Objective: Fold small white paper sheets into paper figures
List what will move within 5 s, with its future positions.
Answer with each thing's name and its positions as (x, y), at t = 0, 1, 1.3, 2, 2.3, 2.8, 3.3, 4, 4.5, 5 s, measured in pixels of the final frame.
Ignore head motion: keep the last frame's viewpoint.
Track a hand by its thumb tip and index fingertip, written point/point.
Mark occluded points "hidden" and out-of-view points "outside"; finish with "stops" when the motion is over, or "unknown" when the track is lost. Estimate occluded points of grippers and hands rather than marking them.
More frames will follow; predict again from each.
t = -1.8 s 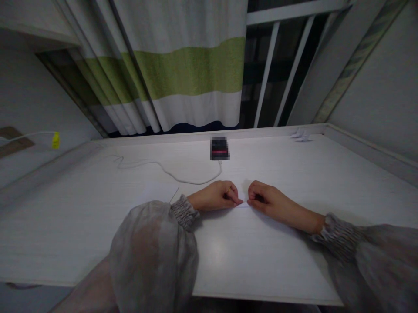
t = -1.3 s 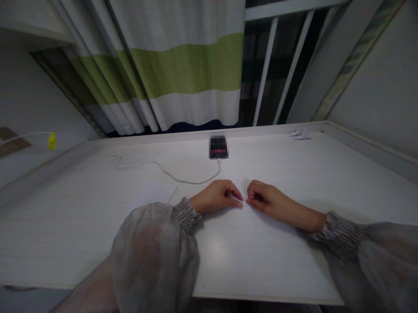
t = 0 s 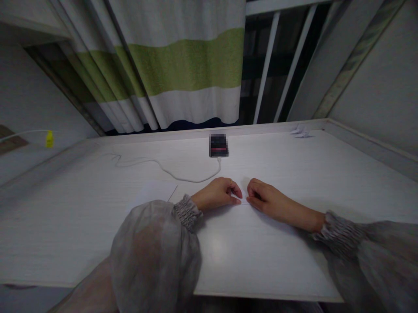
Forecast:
left hand: (241, 203)/(241, 199) (241, 204)/(241, 199) (240, 204)/(241, 198) (238, 204)/(240, 199) (239, 205)/(242, 198) (235, 205)/(239, 198) (236, 205)/(240, 199) (237, 205)/(240, 198) (237, 193)/(240, 192) (251, 213)/(250, 205)
right hand: (251, 197)/(253, 199) (251, 198)/(247, 194) (253, 197)/(249, 195) (241, 198)/(242, 197) (240, 201)/(242, 197) (246, 199)/(246, 195) (254, 199)/(249, 197) (247, 199)/(241, 194) (249, 202)/(254, 197) (256, 199)/(252, 194)

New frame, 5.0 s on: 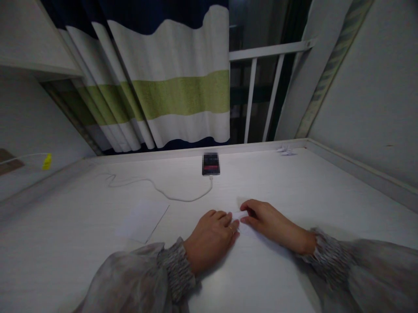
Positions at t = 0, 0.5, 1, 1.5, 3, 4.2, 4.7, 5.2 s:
small folded white paper: (239, 217) (243, 226) (244, 228) (244, 229) (243, 233) stops
left hand: (239, 233)/(239, 225) (241, 241)/(238, 223) (240, 241)/(238, 224) (241, 242)/(239, 224) (239, 241)/(237, 223) (240, 243)/(236, 223) stops
right hand: (244, 219)/(241, 213) (246, 220)/(243, 225) (249, 225)/(239, 226) (249, 224)/(237, 226) (251, 232)/(240, 233) (254, 236)/(240, 236) (263, 236)/(247, 233) (253, 233)/(238, 230)

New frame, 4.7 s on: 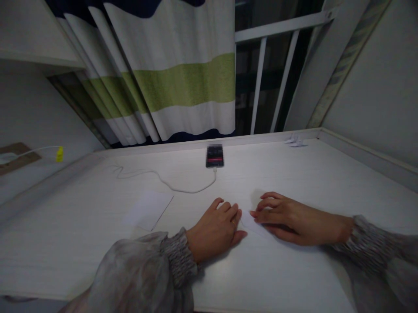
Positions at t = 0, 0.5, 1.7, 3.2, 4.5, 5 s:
small folded white paper: (250, 223) (248, 224) (241, 215) (244, 214) stops
left hand: (246, 236)/(242, 213) (247, 235)/(244, 214) (240, 218)/(237, 205) (242, 202)/(239, 197) (240, 202)/(238, 203) (237, 199)/(238, 201)
right hand: (268, 228)/(251, 224) (258, 224)/(242, 221) (249, 223)/(242, 210) (241, 204)/(243, 219) (242, 209)/(245, 222) (241, 210)/(244, 220)

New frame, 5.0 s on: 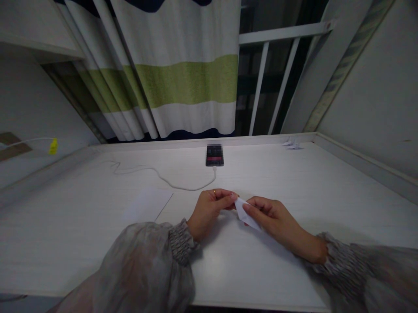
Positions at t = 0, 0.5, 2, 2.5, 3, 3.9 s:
left hand: (238, 196)/(238, 199) (239, 195)/(237, 199) (245, 202)/(236, 191) (248, 211)/(235, 189) (241, 202)/(231, 188) (236, 195)/(227, 182)
right hand: (242, 207)/(244, 218) (241, 207)/(244, 218) (239, 211)/(243, 220) (240, 215)/(246, 223) (243, 216)/(247, 221) (244, 212)/(248, 219)

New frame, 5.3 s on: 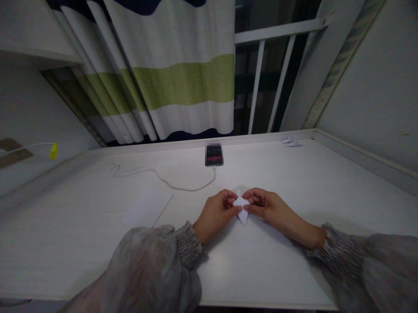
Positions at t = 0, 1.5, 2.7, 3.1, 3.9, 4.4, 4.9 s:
small folded white paper: (242, 209) (242, 220) (247, 227) (246, 227) (247, 226) (245, 228) (243, 218)
left hand: (241, 209)/(237, 200) (236, 216)/(243, 217) (239, 230)/(246, 225) (235, 237)/(248, 226) (235, 234)/(246, 227) (243, 230)/(244, 227) (246, 225)/(243, 218)
right hand: (243, 207)/(243, 200) (249, 214)/(244, 220) (255, 226)/(248, 230) (254, 228)/(249, 230) (256, 225)/(252, 230) (252, 229)/(248, 229) (246, 218)/(247, 222)

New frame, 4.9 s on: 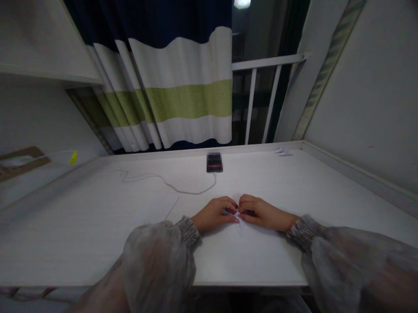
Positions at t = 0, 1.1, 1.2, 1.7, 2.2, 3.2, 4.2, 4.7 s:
small folded white paper: (238, 217) (232, 191) (233, 190) (236, 195) (231, 189) (236, 189) (232, 193) (231, 204)
left hand: (240, 223)/(237, 217) (233, 188)/(228, 188) (234, 188)/(226, 185) (234, 189)/(227, 187) (232, 186)/(225, 185) (236, 194)/(232, 185) (230, 193)/(233, 186) (230, 201)/(237, 199)
right hand: (240, 216)/(241, 220) (233, 185)/(235, 184) (235, 185)/(238, 183) (236, 188)/(242, 186) (233, 193)/(235, 190) (239, 184)/(242, 189) (238, 197)/(235, 195) (241, 204)/(232, 210)

